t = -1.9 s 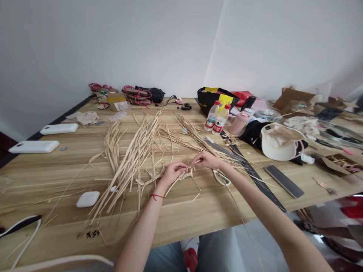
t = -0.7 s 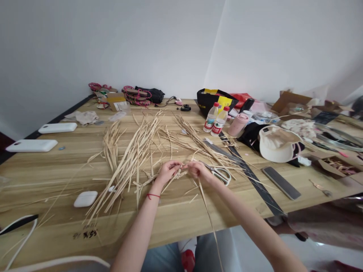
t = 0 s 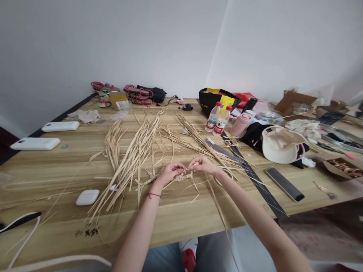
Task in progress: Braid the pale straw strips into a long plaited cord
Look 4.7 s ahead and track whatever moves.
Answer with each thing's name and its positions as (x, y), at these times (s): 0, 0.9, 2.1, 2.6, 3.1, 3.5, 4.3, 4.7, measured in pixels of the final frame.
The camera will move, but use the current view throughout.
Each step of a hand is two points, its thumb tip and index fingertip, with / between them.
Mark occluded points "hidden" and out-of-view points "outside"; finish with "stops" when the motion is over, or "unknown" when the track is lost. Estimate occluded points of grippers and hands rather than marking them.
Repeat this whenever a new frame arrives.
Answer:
right hand: (190, 170)/(189, 169) (188, 168)/(188, 167) (197, 166)/(192, 168) (191, 166)/(191, 169) (190, 166)/(187, 168) (189, 167)/(188, 167) (195, 168)/(191, 167) (191, 166)/(189, 166)

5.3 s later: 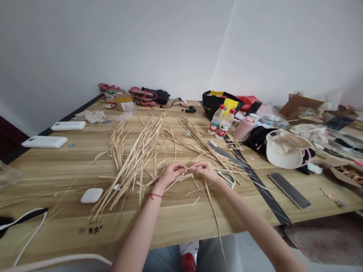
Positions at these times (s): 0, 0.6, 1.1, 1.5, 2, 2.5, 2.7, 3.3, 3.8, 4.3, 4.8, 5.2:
right hand: (192, 170)/(191, 170) (192, 173)/(191, 173) (199, 172)/(195, 172) (196, 171)/(193, 173) (194, 170)/(193, 171) (196, 171)/(193, 174) (196, 172)/(192, 174) (194, 172)/(192, 175) (194, 171)/(192, 173) (194, 172)/(192, 174) (191, 170)/(190, 171) (191, 170)/(189, 171)

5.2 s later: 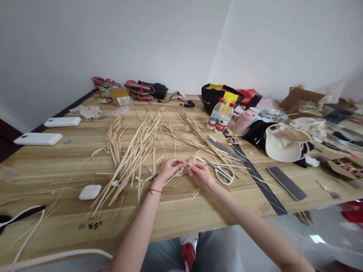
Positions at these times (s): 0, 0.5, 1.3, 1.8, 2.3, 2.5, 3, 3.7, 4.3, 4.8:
right hand: (190, 165)/(188, 166) (192, 168)/(192, 168) (195, 167)/(193, 168) (193, 164)/(190, 165) (194, 167)/(190, 167) (194, 167)/(190, 168) (193, 168)/(191, 168) (188, 164)/(187, 166) (192, 169)/(190, 167) (197, 169)/(191, 169)

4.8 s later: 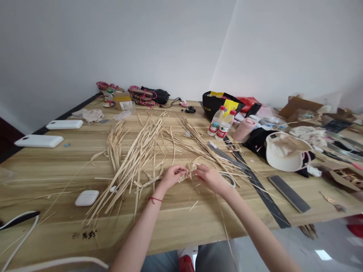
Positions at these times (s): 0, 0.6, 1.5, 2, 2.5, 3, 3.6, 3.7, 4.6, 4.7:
right hand: (198, 177)/(191, 176) (196, 172)/(197, 179) (193, 176)/(191, 175) (192, 175)/(191, 174) (192, 177)/(191, 176) (189, 173)/(190, 175) stops

